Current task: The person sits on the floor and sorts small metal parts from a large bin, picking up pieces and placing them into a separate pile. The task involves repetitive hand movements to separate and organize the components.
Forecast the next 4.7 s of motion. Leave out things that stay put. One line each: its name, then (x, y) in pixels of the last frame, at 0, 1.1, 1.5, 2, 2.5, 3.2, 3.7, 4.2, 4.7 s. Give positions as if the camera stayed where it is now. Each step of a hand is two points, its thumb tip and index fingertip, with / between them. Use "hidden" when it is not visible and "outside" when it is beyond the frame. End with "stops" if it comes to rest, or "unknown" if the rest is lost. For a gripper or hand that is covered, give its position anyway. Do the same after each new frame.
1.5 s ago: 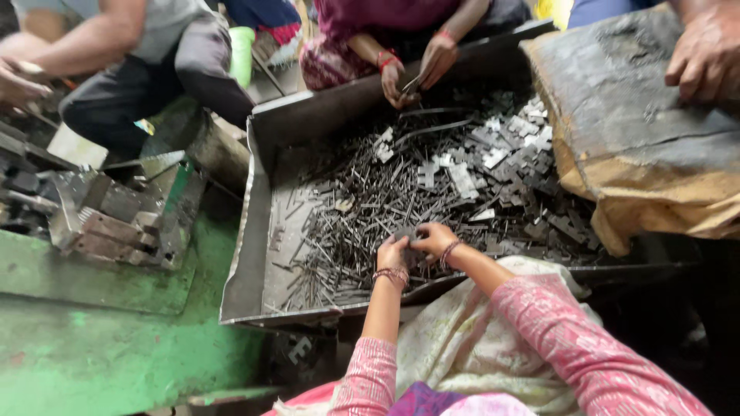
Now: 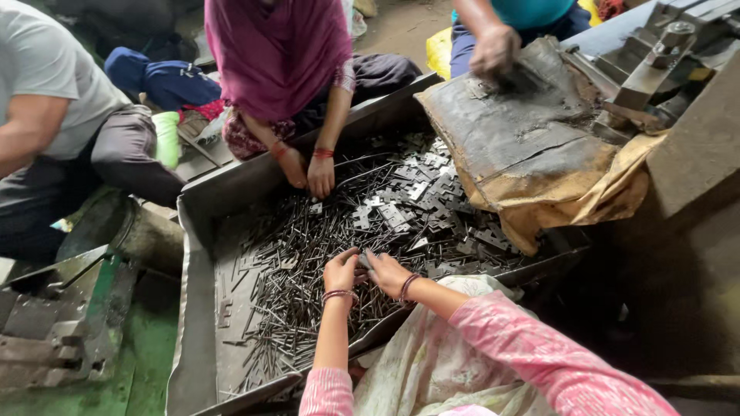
notched steel hinge plate: (224, 313) (224, 313) (224, 313) (231, 311) (264, 305) (328, 294) (339, 294) (350, 297) (349, 295)
left hand: (355, 258)/(357, 249) (269, 333)/(266, 331) (229, 341)/(228, 338) (245, 316)/(224, 312) (252, 292)/(254, 286) (342, 305)/(322, 297) (354, 302)/(350, 291) stops
right hand: (371, 273)/(367, 248) (443, 193)/(441, 175) (407, 293)/(395, 272) (402, 285)/(394, 271) (382, 286)/(374, 276) (360, 267)/(359, 266) (350, 292)/(347, 279) (416, 246)/(410, 244) (403, 236)/(403, 232)

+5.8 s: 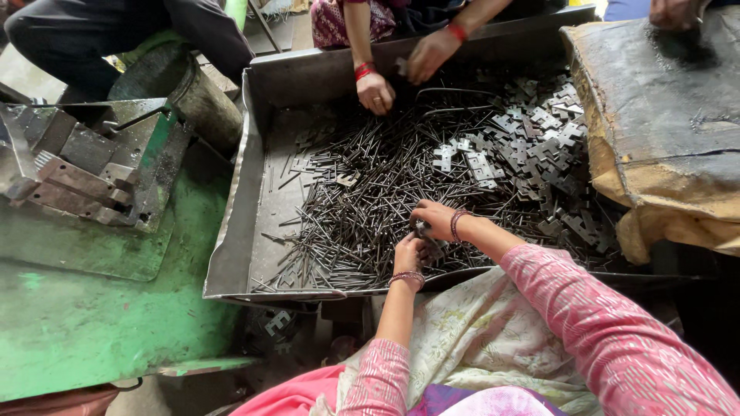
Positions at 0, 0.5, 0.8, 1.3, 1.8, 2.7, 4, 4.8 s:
notched steel hinge plate: (425, 240) (418, 221) (433, 212) (575, 158) (690, 127) hidden hidden hidden
left hand: (423, 240)/(427, 231) (423, 232)/(423, 220) (442, 223)/(442, 209) (556, 184)/(553, 167) (427, 201)/(427, 190) (421, 243)/(424, 233) (296, 232)/(291, 224) (301, 245)/(289, 233)
right hand: (423, 231)/(413, 223) (439, 248)/(428, 214) (447, 238)/(447, 207) (584, 176)/(579, 156) (691, 144)/(713, 120) (445, 186)/(438, 170) (466, 235)/(453, 236) (433, 226)/(432, 224)

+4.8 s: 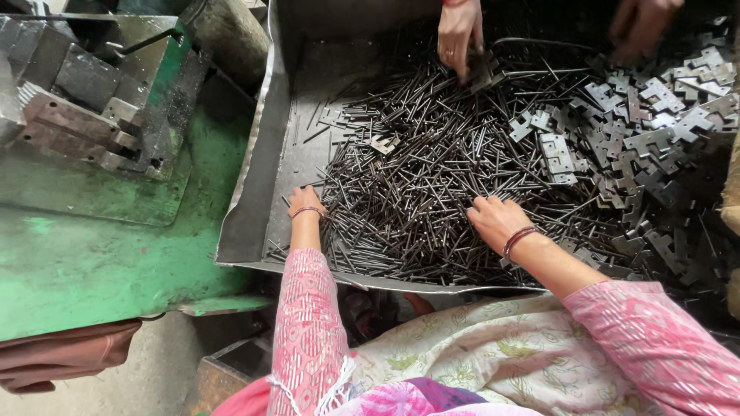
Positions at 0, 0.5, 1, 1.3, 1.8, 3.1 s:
notched steel hinge plate: hidden (317, 218) (437, 219) (452, 221) (467, 222) (450, 212)
left hand: (323, 208)/(310, 193) (324, 199)/(319, 189) (427, 202)/(433, 194) (446, 212)/(458, 203) (449, 214)/(455, 198) (439, 211)/(451, 195)
right hand: (481, 222)/(479, 220) (488, 218)/(484, 205) (453, 220)/(448, 207) (457, 222)/(453, 209) (508, 220)/(517, 210) (466, 243)/(459, 229)

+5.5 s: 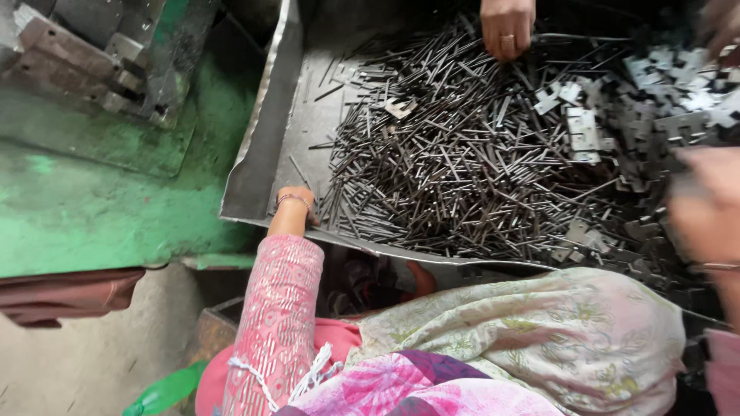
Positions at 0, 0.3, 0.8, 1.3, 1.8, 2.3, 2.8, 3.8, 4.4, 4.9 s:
notched steel hinge plate: hidden hidden hidden hidden hidden (321, 203) (372, 168) (456, 194) (461, 194) (463, 194)
left hand: (317, 226)/(303, 207) (320, 232)/(310, 211) (320, 225)/(308, 205) (318, 230)/(306, 208) (310, 188)/(300, 179) (324, 202)/(306, 192) (374, 156)/(367, 155) (449, 193)/(454, 180) (455, 192)/(460, 180) (458, 192)/(462, 180)
right hand: (692, 201)/(681, 168) (467, 230)/(466, 227) (474, 227)/(469, 223) (473, 222)/(467, 218) (469, 219)/(467, 206) (497, 192)/(490, 180) (479, 197)/(475, 180) (520, 165)/(521, 154) (563, 138)/(573, 126) (547, 140)/(562, 123)

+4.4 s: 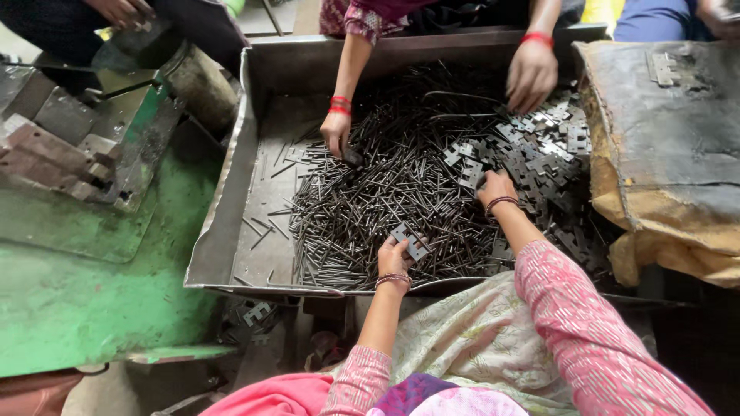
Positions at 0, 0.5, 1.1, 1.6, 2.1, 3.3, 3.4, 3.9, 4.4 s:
brownish notched hinge plate: hidden hidden hidden (470, 191) (425, 206) (407, 228) (409, 229) hidden hidden
shiny notched hinge plate: hidden hidden (472, 183) (451, 193) stops
right hand: (482, 188)/(487, 179) (470, 192)/(479, 178) (477, 202)/(482, 185) (471, 199)/(470, 185) (441, 215)/(437, 206) (412, 235)/(402, 225) (413, 238)/(401, 229) (430, 235)/(420, 215) (427, 234)/(426, 223)

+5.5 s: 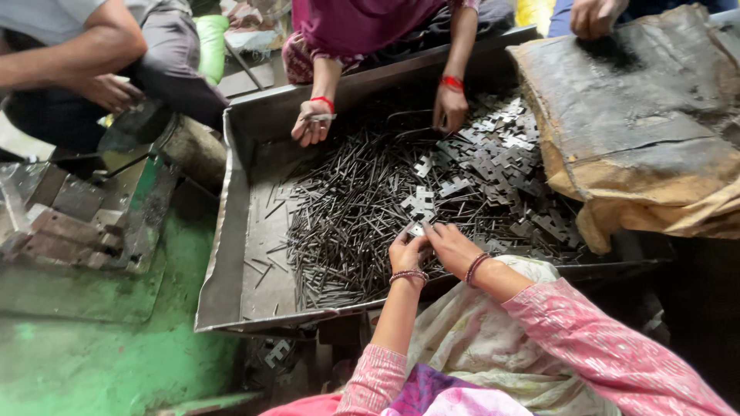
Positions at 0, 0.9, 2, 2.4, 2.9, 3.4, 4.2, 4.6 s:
notched steel hinge plate: (416, 229) (621, 121) hidden hidden hidden hidden hidden hidden
shiny notched hinge plate: (420, 202) (418, 211) (376, 236) (382, 239) (388, 239) (385, 245) (389, 243) (393, 243)
brownish notched hinge plate: hidden hidden hidden hidden hidden (480, 241) (463, 213) (399, 229)
left hand: (425, 234)/(418, 221) (415, 223)/(414, 200) (360, 246)/(355, 237) (403, 256)/(395, 243) (411, 251)/(403, 235) (392, 260)/(385, 241) (396, 259)/(391, 240) (397, 253)/(400, 238)
right hand: (438, 247)/(426, 221) (616, 125)/(640, 100) (419, 236)/(417, 228) (409, 251)/(402, 236) (416, 251)/(410, 231) (485, 238)/(482, 223) (477, 215)/(474, 210) (414, 229)/(411, 225)

